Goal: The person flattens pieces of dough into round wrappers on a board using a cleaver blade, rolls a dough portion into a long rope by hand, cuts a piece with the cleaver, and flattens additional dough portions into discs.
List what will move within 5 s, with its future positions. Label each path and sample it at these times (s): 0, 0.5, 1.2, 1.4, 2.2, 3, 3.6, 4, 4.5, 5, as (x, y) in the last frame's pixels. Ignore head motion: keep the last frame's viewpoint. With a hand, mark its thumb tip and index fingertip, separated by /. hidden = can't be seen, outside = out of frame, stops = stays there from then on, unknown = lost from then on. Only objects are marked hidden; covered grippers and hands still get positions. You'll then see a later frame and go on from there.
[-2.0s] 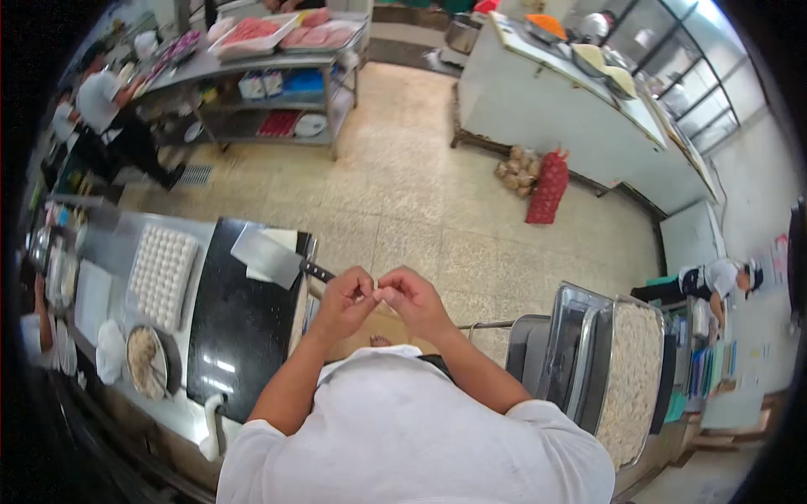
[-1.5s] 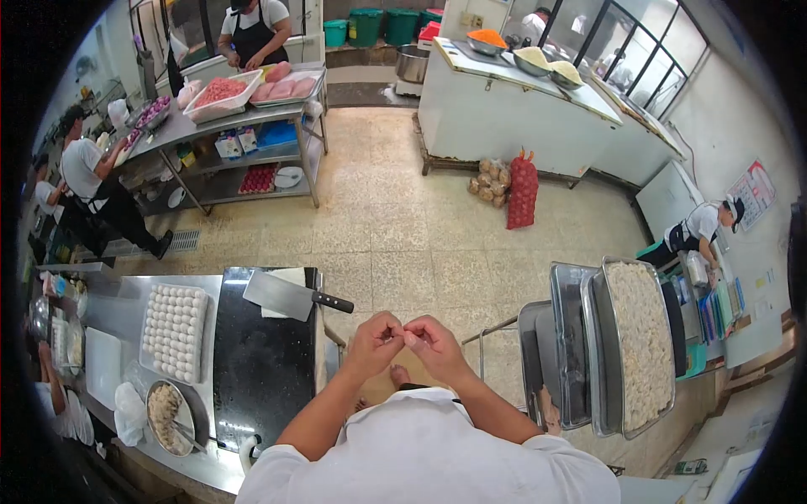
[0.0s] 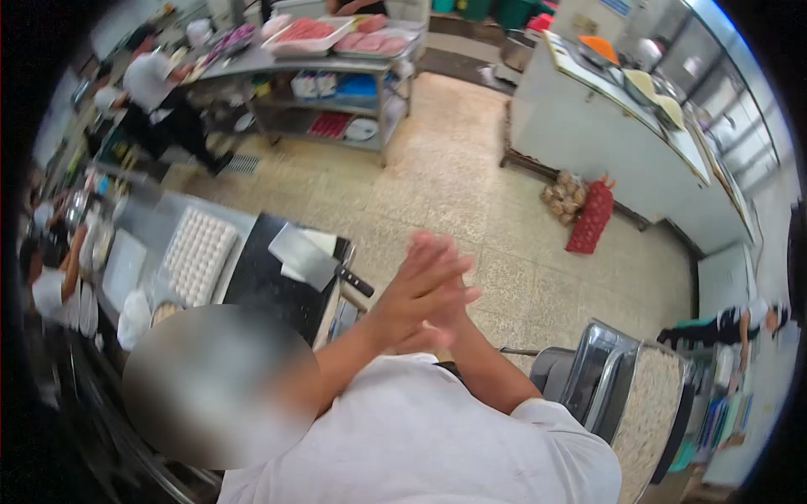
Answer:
long white dough rope: (220, 403) (220, 403) (221, 414) (229, 378) (266, 348) (272, 354) (245, 354) (245, 339) (262, 345) (253, 343)
left hand: (442, 322)/(472, 294) (298, 312)/(311, 297) (220, 418)/(208, 414) (241, 395)/(231, 392) (271, 350)/(250, 345) (285, 373)/(262, 367) (255, 353)/(231, 344) (233, 341)/(215, 333) (279, 373)/(256, 370) (271, 371)/(250, 370)
right hand: (463, 248)/(438, 233) (281, 314)/(275, 297) (232, 398)/(225, 393) (242, 353)/(232, 348) (286, 349)/(264, 336) (296, 376)/(271, 365) (246, 372)/(228, 353) (235, 343)/(224, 322) (277, 379)/(258, 368) (265, 374)/(246, 362)

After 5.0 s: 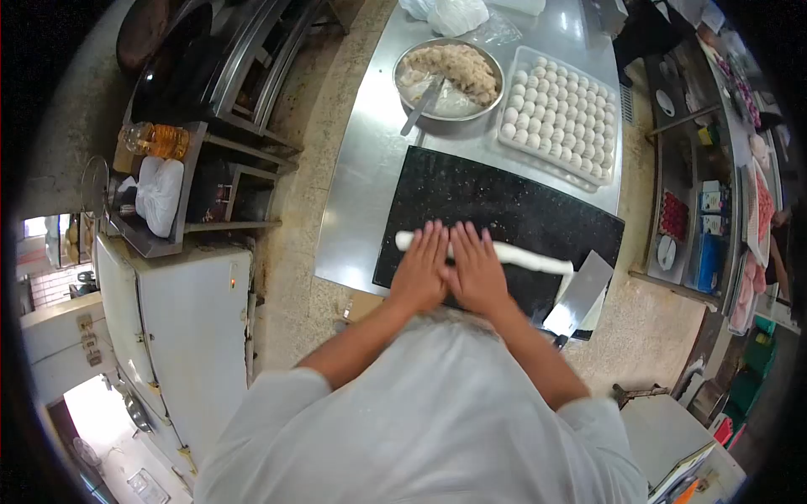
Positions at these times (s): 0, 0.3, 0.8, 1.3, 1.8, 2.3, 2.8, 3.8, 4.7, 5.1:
long white dough rope: (484, 251) (482, 226) (473, 265) (480, 265) (487, 223) (475, 229) (467, 269) (436, 210) (437, 242) (451, 232)
left hand: (448, 264)/(442, 227) (453, 204)/(442, 168) (424, 283)/(425, 247) (478, 287)/(480, 246) (483, 191)/(469, 157) (469, 206)/(453, 168) (409, 284)/(405, 249) (338, 214)/(332, 199) (453, 237)/(447, 199) (470, 220)/(460, 181)
right hand: (444, 265)/(453, 228) (461, 196)/(478, 168) (452, 284)/(463, 253) (458, 281)/(473, 247) (482, 187)/(503, 157) (472, 214)/(490, 184) (472, 301)/(478, 267) (454, 178)/(479, 148) (453, 246)/(478, 217) (483, 229)/(502, 202)

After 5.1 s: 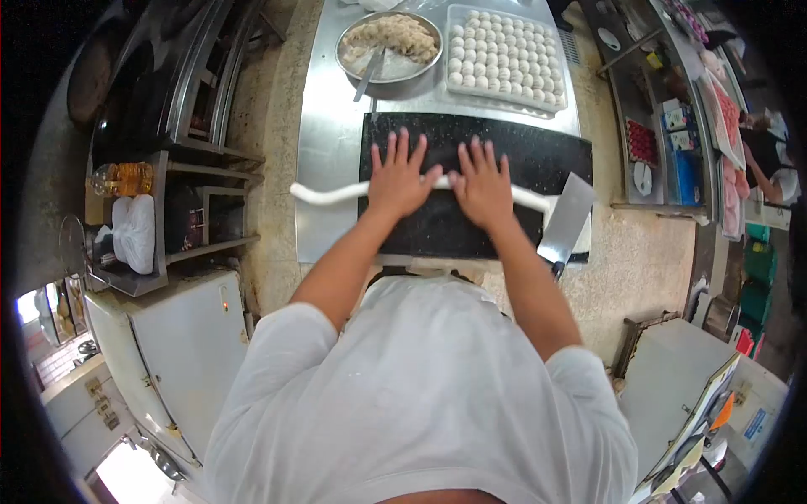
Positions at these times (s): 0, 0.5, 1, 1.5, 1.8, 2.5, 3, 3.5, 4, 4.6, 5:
steel cleaver with black handle: (564, 228) (564, 228) (559, 235) (552, 241) (593, 257) (574, 238) (579, 240) (554, 245) (388, 220) (525, 297) (558, 247)
long white dough rope: (422, 184) (413, 157) (400, 116) (389, 116) (393, 118) (394, 117) (388, 126) (396, 126) stops
small white dough piece: hidden hidden hidden hidden hidden hidden hidden hidden (371, 189) (392, 206) (406, 217)
left hand: (438, 168)/(420, 134) (412, 161)/(418, 149) (492, 170)/(496, 146) (505, 156)/(499, 124) (469, 218)/(471, 185) (486, 206)/(490, 182) (493, 177)/(497, 166) (380, 186)/(379, 169) (377, 195)/(379, 179) (447, 247)/(462, 219) (460, 257)/(486, 229)
right hand: (452, 173)/(464, 143) (556, 258)/(574, 249) (556, 261)/(559, 266) (548, 268)/(541, 275) (578, 276)/(567, 281) (566, 264)/(556, 271) (577, 262)/(562, 268) (541, 263)/(531, 271) (403, 261)/(410, 260) (518, 328)/(513, 328) (551, 264)/(541, 273)

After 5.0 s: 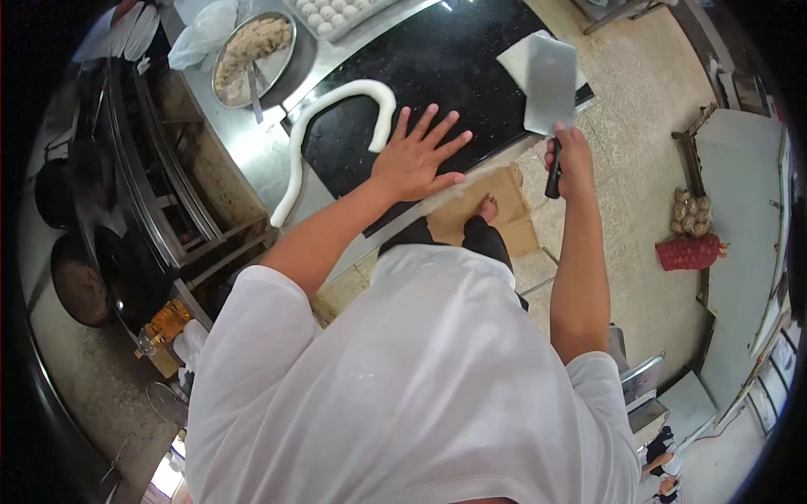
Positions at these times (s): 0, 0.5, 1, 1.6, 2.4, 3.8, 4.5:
steel cleaver with black handle: (551, 97) (557, 109) (529, 119) (440, 202) (451, 181) (442, 194) (479, 221)
small white dough piece: (381, 176) (406, 176) (406, 176) (406, 176) (406, 176) hidden (409, 165)
left hand: (459, 175)/(465, 130) (406, 145)/(408, 109) (434, 127)/(434, 117) (462, 181)/(487, 143) (461, 178)/(493, 150) (458, 190)/(489, 155) (423, 154)/(416, 140)
right hand: (557, 119)/(554, 135) (558, 128)/(553, 142) (533, 141)/(532, 159) (452, 214)/(468, 206) (454, 206)/(480, 193) (444, 220)/(471, 199) (479, 264)/(502, 248)

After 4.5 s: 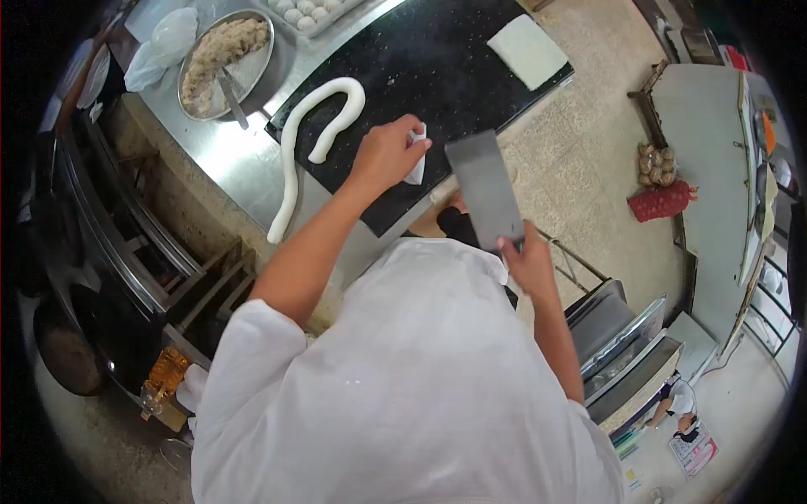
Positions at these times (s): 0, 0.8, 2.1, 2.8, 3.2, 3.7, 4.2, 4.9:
steel cleaver with black handle: (488, 202) (515, 152) (377, 171) (532, 78) (437, 189) (452, 181) (455, 170) (470, 151)
small white dough piece: (415, 155) (487, 14) outside stops
small white dough piece: hidden hidden (303, 162) hidden hidden hidden (432, 152) (432, 152)
left hand: (430, 142)/(418, 129) outside (318, 153)/(309, 151) (472, 152)/(474, 110) (456, 172)/(476, 135) (460, 192)/(486, 158) (472, 172)/(497, 142) (490, 131)/(510, 98)
right hand: (496, 242)/(513, 223) (544, 180)/(545, 168) (425, 196)/(426, 189) (541, 96)/(533, 110) (452, 192)/(461, 186) (458, 202)/(473, 170) (464, 193)/(485, 178) (474, 174)/(492, 154)

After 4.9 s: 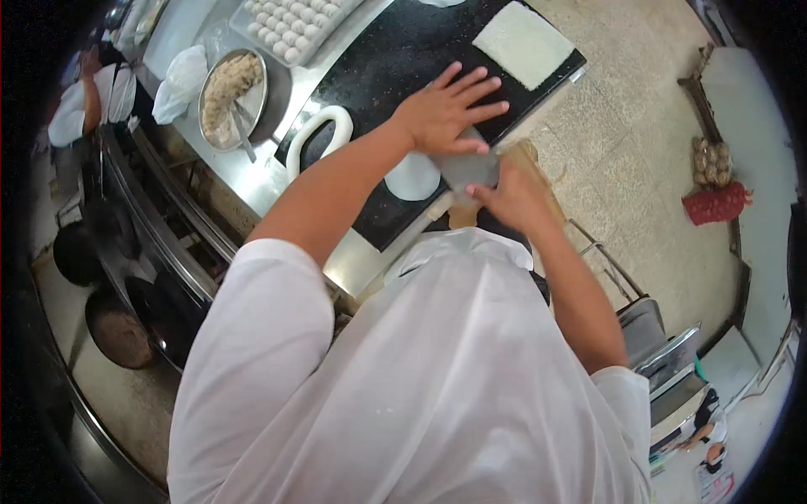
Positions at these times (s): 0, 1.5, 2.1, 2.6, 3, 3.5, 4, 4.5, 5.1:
steel cleaver with black handle: (467, 165) (486, 203) (480, 191) (528, 147) (488, 150) (476, 165) (446, 226) (510, 206) (596, 209)
small white dough piece: (412, 175) (397, 174) (414, 161) (429, 151) (413, 159) (398, 167) (386, 203) (331, 199) hidden
left hand: (485, 143)/(505, 102) (418, 163)/(409, 148) (440, 126)/(431, 103) (415, 148)/(406, 134) (418, 173)/(411, 162) (412, 176)/(405, 167) (401, 209)/(394, 190) (331, 167)/(343, 167) (428, 195)/(429, 165)
right hand: (472, 190)/(497, 164) (498, 245)/(516, 230) (521, 212)/(522, 189) (556, 177)/(565, 163) (516, 184)/(529, 169) (486, 203)/(505, 199) (459, 258)/(472, 232) (517, 237)/(514, 243) (593, 231)/(566, 254)

